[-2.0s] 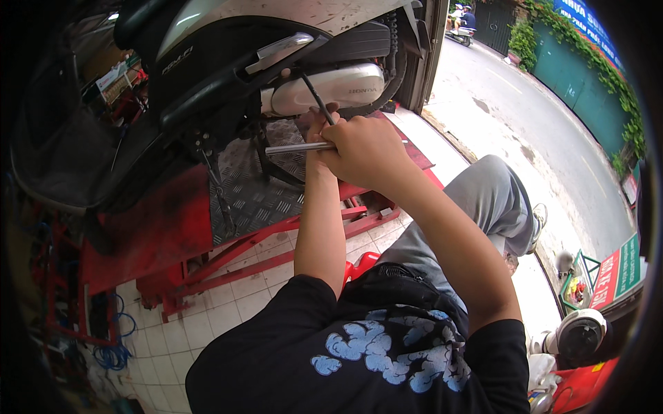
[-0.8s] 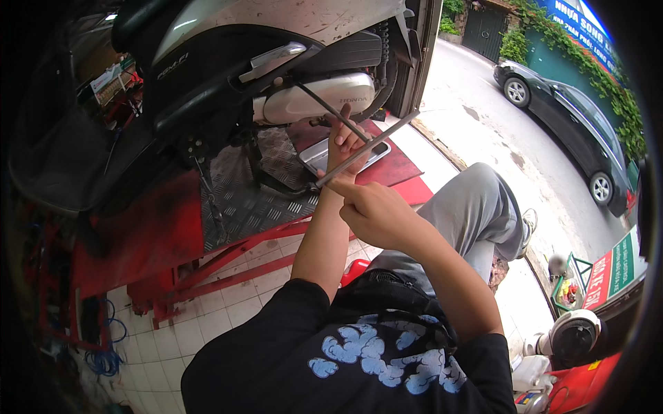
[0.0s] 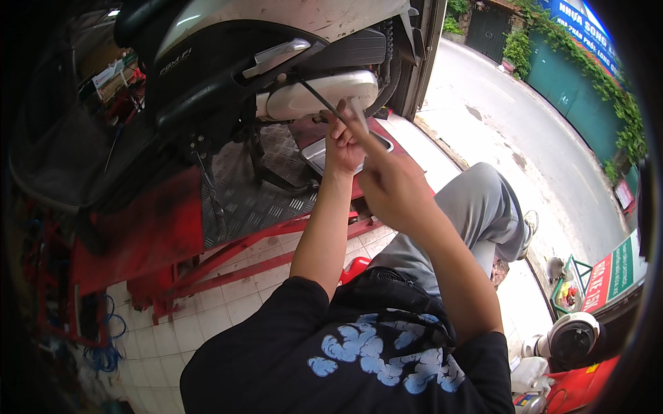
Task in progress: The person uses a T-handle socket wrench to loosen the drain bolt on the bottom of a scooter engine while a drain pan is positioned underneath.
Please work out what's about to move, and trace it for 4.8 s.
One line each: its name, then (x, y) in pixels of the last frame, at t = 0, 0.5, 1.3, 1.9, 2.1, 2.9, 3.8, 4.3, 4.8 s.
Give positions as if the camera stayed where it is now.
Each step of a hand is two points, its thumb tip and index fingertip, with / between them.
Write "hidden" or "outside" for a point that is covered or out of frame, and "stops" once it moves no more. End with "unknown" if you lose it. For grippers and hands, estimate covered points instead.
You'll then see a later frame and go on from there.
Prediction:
metal T-handle socket wrench: (350, 125) (343, 119) (350, 129) (349, 128) (340, 121) (347, 125) (344, 124) (336, 126) (344, 127)
left hand: (331, 114)/(344, 101) (332, 111)/(342, 97) (329, 110)/(340, 97) (330, 110)/(336, 95) (326, 112)/(335, 98) (328, 109)/(335, 94) (321, 106)/(329, 110) (317, 107)/(321, 104) (324, 104)/(330, 109)
right hand: (369, 178)/(355, 135) (394, 179)/(391, 156) (366, 207)/(347, 172) (383, 180)/(378, 140) (362, 192)/(347, 142) (367, 186)/(366, 161) (351, 160)/(349, 134) (335, 154)/(334, 140) (335, 144)/(344, 148)

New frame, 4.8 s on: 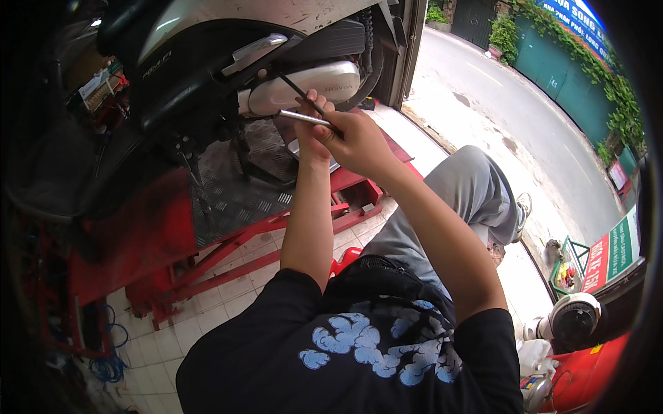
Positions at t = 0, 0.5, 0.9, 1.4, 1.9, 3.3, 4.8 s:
metal T-handle socket wrench: (324, 117) (364, 103) (367, 105) (364, 102) (379, 109) (374, 107) (373, 108)
left hand: (303, 96)/(310, 100) (349, 92)/(362, 99) (351, 89)/(364, 97) (355, 95)/(372, 97) (367, 102)/(383, 103) (352, 98)/(371, 92) (352, 96)/(369, 91)
right hand: (315, 134)/(325, 137) (370, 133)/(373, 127) (375, 138)/(381, 131) (372, 126)/(372, 117) (394, 169)/(375, 132) (397, 171)/(373, 142) (415, 141)/(404, 102)

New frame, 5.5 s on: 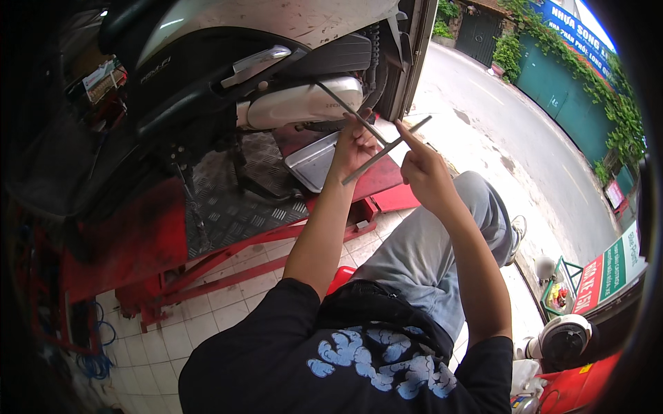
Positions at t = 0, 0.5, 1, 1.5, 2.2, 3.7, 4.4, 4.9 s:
metal T-handle socket wrench: (372, 131) (360, 128) (365, 130) (381, 137) (382, 157) (392, 165) (391, 162) (395, 160)
left hand: (348, 114)/(367, 110) (338, 112)/(356, 105) (345, 114)/(363, 113) (361, 123)/(377, 129) (371, 140)/(381, 149) (385, 161)/(386, 168) (375, 149)/(377, 161) (374, 145)/(383, 151)
right hand: (408, 169)/(401, 132) (400, 158)/(404, 116) (373, 144)/(385, 152) (395, 158)/(404, 157) (392, 171)/(398, 168) (410, 195)/(421, 177) (404, 205)/(393, 186) (419, 192)/(413, 164)

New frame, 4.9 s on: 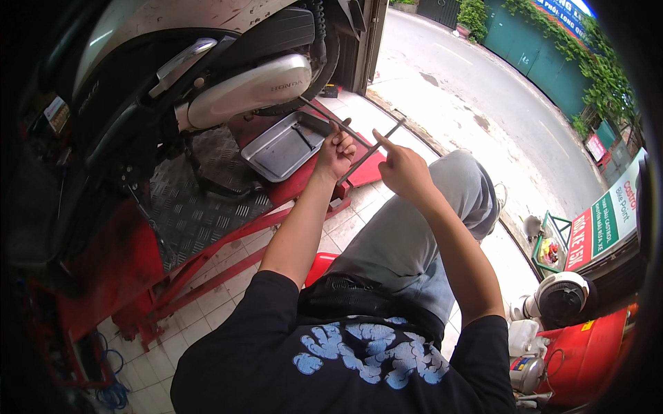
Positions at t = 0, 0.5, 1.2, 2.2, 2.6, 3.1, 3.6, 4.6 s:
right hand: (387, 170)/(377, 139) (375, 168)/(366, 146) (386, 175)/(380, 149) (381, 137)/(384, 108) (373, 173)/(354, 155) (389, 166)/(379, 139) (372, 192)/(356, 169) (385, 158)/(388, 126)

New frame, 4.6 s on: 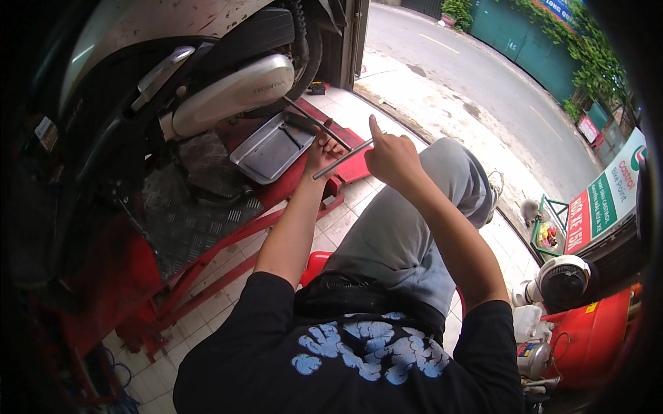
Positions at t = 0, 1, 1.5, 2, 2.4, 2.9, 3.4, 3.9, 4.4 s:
metal T-handle socket wrench: (336, 138) (333, 135) (327, 137) (279, 167) (278, 168) (284, 161) (288, 153) (290, 169) (300, 169)
left hand: (313, 126)/(328, 119) (313, 122)/(323, 125) (297, 121)/(325, 126) (247, 131)/(261, 139) (249, 127)/(261, 138) (265, 155)/(289, 147) (284, 151)/(296, 142) (274, 162)/(297, 155) (283, 159)/(304, 156)
right hand: (375, 154)/(376, 121) (348, 151)/(352, 140) (343, 158)/(352, 164) (295, 189)/(309, 193) (290, 190)/(302, 192) (303, 178)/(315, 182) (295, 173)/(308, 176) (304, 192)/(309, 183) (309, 227)/(313, 203)

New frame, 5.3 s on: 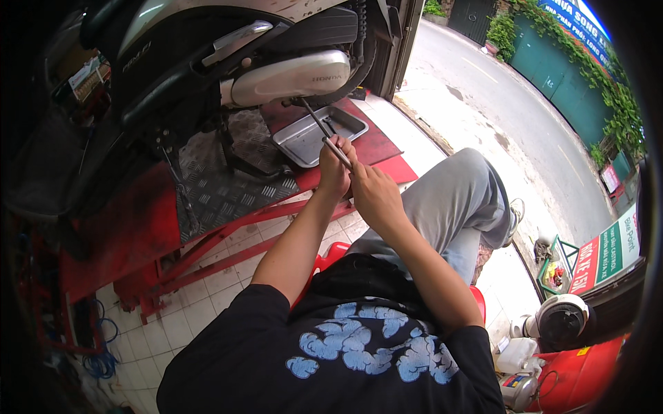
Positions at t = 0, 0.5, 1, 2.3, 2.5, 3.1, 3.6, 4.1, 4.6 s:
metal T-handle socket wrench: (331, 145) (330, 145) (336, 144) (343, 155) (340, 156) stops
left hand: (338, 136)/(339, 147) (336, 137)/(337, 148) (332, 135)/(338, 148) (324, 142)/(339, 141) (323, 143)/(336, 141) (319, 141)/(331, 138) stops
right hand: (357, 181)/(357, 170) (360, 185)/(359, 173) (359, 180)/(359, 164) (364, 207)/(356, 182) (361, 194)/(357, 162) (349, 212)/(338, 178) (360, 197)/(361, 164) (347, 210)/(339, 175) (357, 195)/(357, 164)

